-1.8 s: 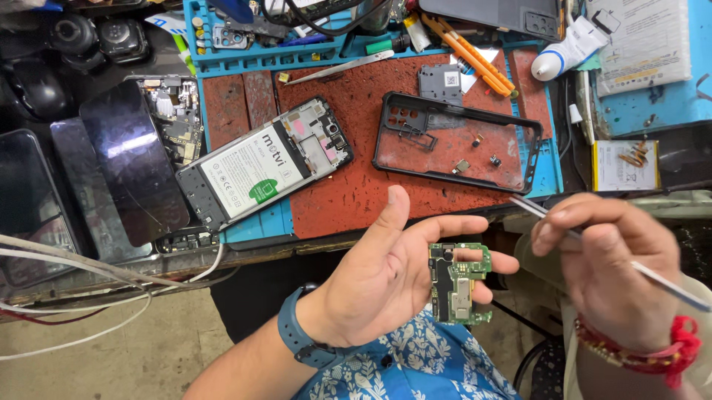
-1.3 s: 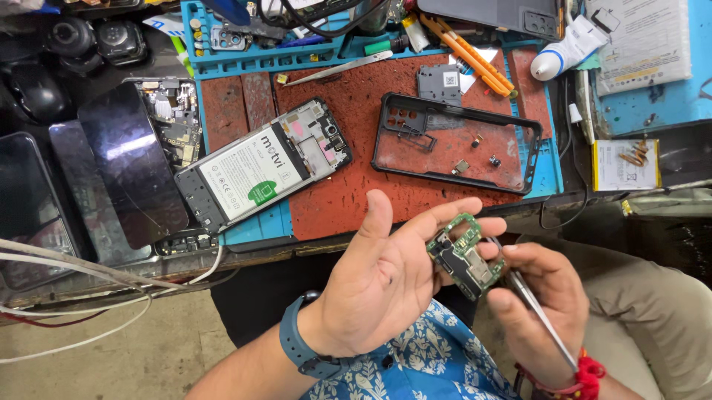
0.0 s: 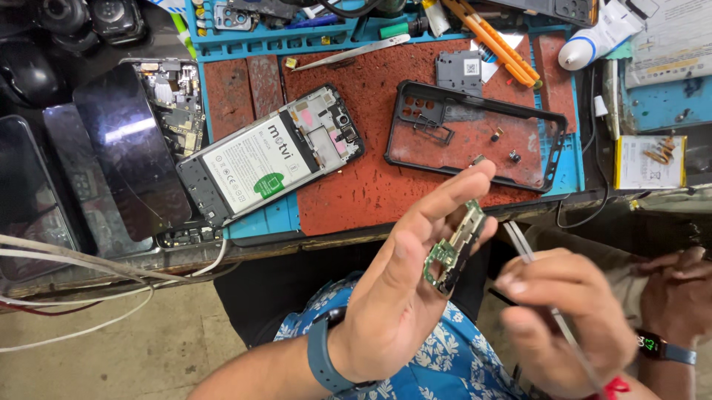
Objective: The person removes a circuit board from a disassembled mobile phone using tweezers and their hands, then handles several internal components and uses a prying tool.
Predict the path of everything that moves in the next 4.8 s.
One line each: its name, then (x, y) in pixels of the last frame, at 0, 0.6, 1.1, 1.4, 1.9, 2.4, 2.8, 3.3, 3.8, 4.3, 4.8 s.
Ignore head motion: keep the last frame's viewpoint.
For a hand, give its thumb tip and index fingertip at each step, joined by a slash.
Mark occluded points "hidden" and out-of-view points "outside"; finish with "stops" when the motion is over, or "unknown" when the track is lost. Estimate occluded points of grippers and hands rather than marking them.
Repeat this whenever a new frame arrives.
green circuit board: (456, 249) (432, 241) (391, 228) (390, 216) (383, 205) (383, 206) (386, 206) stops
metal tweezers: (553, 309) (554, 343) (509, 312) (497, 295) (478, 256) (479, 249) (479, 246) (479, 246) (470, 250) (460, 264) (485, 254)
left hand: (398, 234)/(474, 185) (387, 247)/(424, 174) (406, 267)/(364, 179) (405, 237)/(363, 171) (405, 225)/(346, 168) (406, 221)/(349, 170) (410, 218)/(352, 171) (409, 216)/(351, 173) (417, 217)/(352, 172) (418, 222)/(354, 175) (410, 218)/(359, 176)
right hand: (520, 316)/(522, 288) (534, 345)/(565, 344) (467, 295)/(489, 274) (453, 271)/(476, 253) (433, 237)/(454, 225) (429, 234)/(447, 224) (431, 234)/(445, 229) (429, 230)/(441, 228) (425, 233)/(440, 229) (414, 233)/(435, 233) (438, 229)/(452, 223)

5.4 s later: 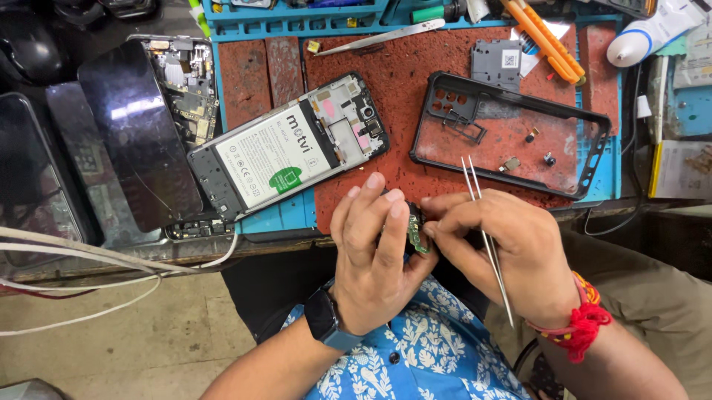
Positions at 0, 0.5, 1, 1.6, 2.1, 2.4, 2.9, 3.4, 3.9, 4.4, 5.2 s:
metal tweezers: (488, 241) (485, 234) (490, 227) (584, 157) (649, 173) (607, 262) (583, 275) (533, 279) (515, 276) (516, 273) (495, 285)
tiny black camera module: hidden hidden (431, 219) (524, 133) (508, 142) stops
left hand: (423, 227)/(400, 204) (427, 230)/(403, 208) (422, 228)/(402, 208) (421, 229)/(385, 196) (423, 229)/(386, 196) (428, 234)/(387, 198) (435, 235)/(399, 202) (431, 233)/(405, 207) stops
right hand: (436, 236)/(442, 223) (432, 233)/(451, 220) (441, 224)/(458, 218) (535, 136)/(553, 150) (585, 148)/(614, 159) (549, 205)/(578, 218) (636, 285)/(539, 243) (472, 261)/(492, 257) (460, 253)/(478, 243) (461, 251)/(480, 242) (446, 254)/(470, 248)

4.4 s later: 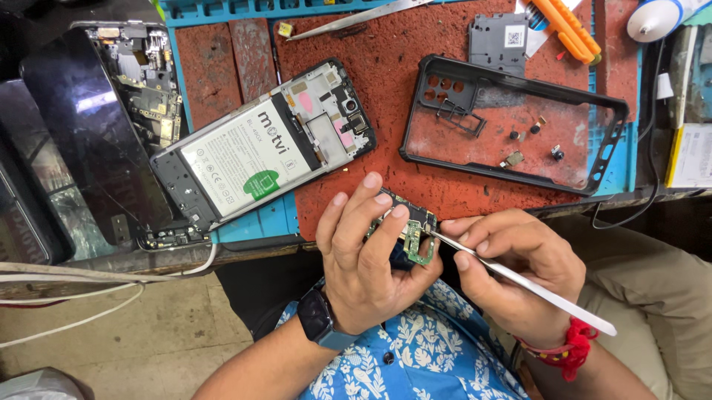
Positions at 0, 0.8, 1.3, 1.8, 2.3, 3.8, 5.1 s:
green circuit board: (409, 228) (408, 227) (409, 228) (409, 228) (406, 241) (444, 270) (420, 257)
metal tweezers: (522, 282) (498, 296) (484, 303) (516, 293) (549, 306) (599, 315) (624, 177)
clear phone case with black rim: (513, 124) (513, 124) (513, 124) (513, 124) (513, 124) (513, 124) (530, 127)
tiny black camera module: (516, 134) (516, 134) (516, 134) (516, 134) (516, 134) (516, 134) (539, 138)
left hand: (430, 236)/(400, 212) (430, 236)/(398, 212) (434, 240)/(403, 218) (429, 236)/(405, 218) (430, 257)/(390, 234) (451, 308)/(361, 246) (446, 289)/(385, 209)
right hand: (462, 256)/(482, 247) (445, 259)/(471, 255) (440, 262)/(464, 265) (475, 250)/(499, 250) (523, 261)/(525, 256) (516, 268)/(499, 258) (545, 206)/(616, 80)

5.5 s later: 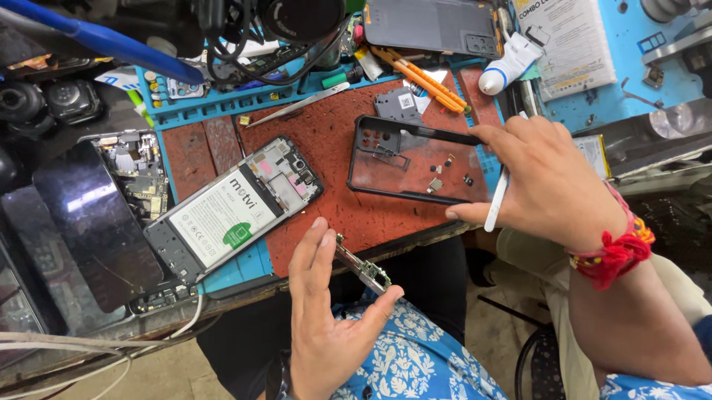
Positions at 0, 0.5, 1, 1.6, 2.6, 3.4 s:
metal tweezers: (501, 183) (576, 228) (517, 179) (490, 81) (446, 13) (481, 122)
clear phone case with black rim: (423, 162) (501, 180) (437, 160) (411, 171) stops
dark gray phone back cover: (431, 26) (431, 26) (431, 26) (425, 19) outside hidden
tiny black camera module: (435, 169) (442, 169) (450, 170) (418, 175) stops
right hand: (458, 215)/(476, 133) (519, 241)/(559, 163) (471, 215)/(491, 134) (460, 68)/(471, 43) outside (470, 115)/(440, 92)

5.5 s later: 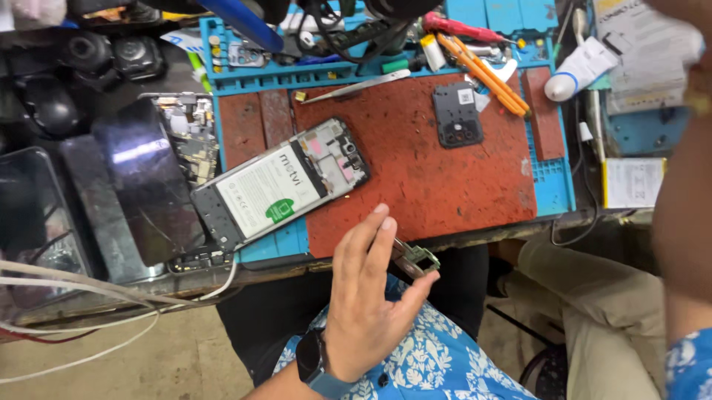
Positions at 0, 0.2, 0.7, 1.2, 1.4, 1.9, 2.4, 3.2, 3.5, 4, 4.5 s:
green circuit board: (413, 258) (423, 256) (431, 247) (421, 241) (423, 238) (425, 235) (428, 236) (411, 226) (414, 224) (418, 222) (411, 229)
metal tweezers: hidden hidden (455, 308) (442, 287) (472, 293) (567, 250) (527, 254) (551, 266) (525, 252) (531, 242) (579, 259)
left hand: (432, 279)/(389, 220) (437, 274)/(397, 215) (435, 270)/(407, 219) (421, 272)/(403, 216) (422, 271)/(402, 211) (427, 267)/(408, 207) (429, 267)/(412, 209) (434, 252)/(425, 217) (434, 253)/(425, 217) (427, 254)/(411, 203) (407, 263)/(388, 207)
right hand: (584, 24)/(583, 6) (546, 153)/(546, 132) (443, 265)/(447, 251) (436, 272)/(437, 247) (453, 270)/(462, 245) (546, 248)/(522, 248) (510, 259)/(490, 263) (497, 246)/(517, 241) (468, 234)/(486, 231) (487, 229)/(500, 226) (562, 244)/(544, 240)

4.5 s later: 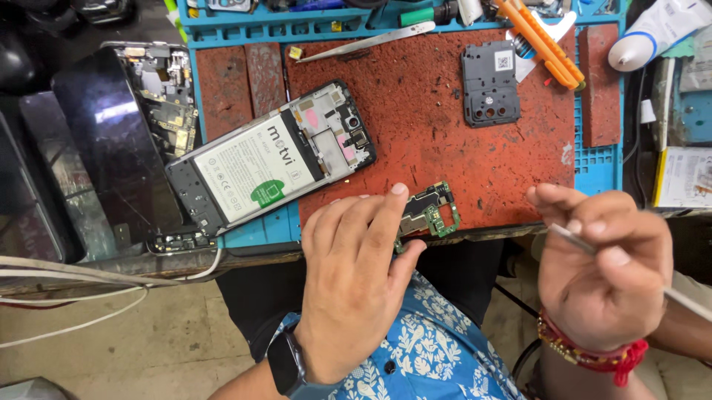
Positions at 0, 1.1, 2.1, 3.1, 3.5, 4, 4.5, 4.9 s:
green circuit board: (426, 213) (439, 240) (403, 186) (403, 195) (400, 196) (402, 196) (410, 201) (415, 203)
metal tweezers: (634, 271) (522, 280) (620, 273) (540, 277) (536, 276) (538, 273) (604, 210) (512, 140)
left hand: (416, 250)/(400, 187) (453, 288)/(410, 209) (419, 251)/(445, 189) (424, 241)/(452, 166) (422, 236)/(449, 165) (422, 236)/(450, 164) (416, 234)/(464, 174) (420, 240)/(464, 186)
right hand: (615, 248)/(592, 240) (446, 275)/(449, 269) (653, 271)/(578, 273) (471, 231)/(500, 230) (465, 230)/(493, 229) (474, 228)/(501, 229) (566, 206)/(562, 217) (561, 186)/(598, 161)

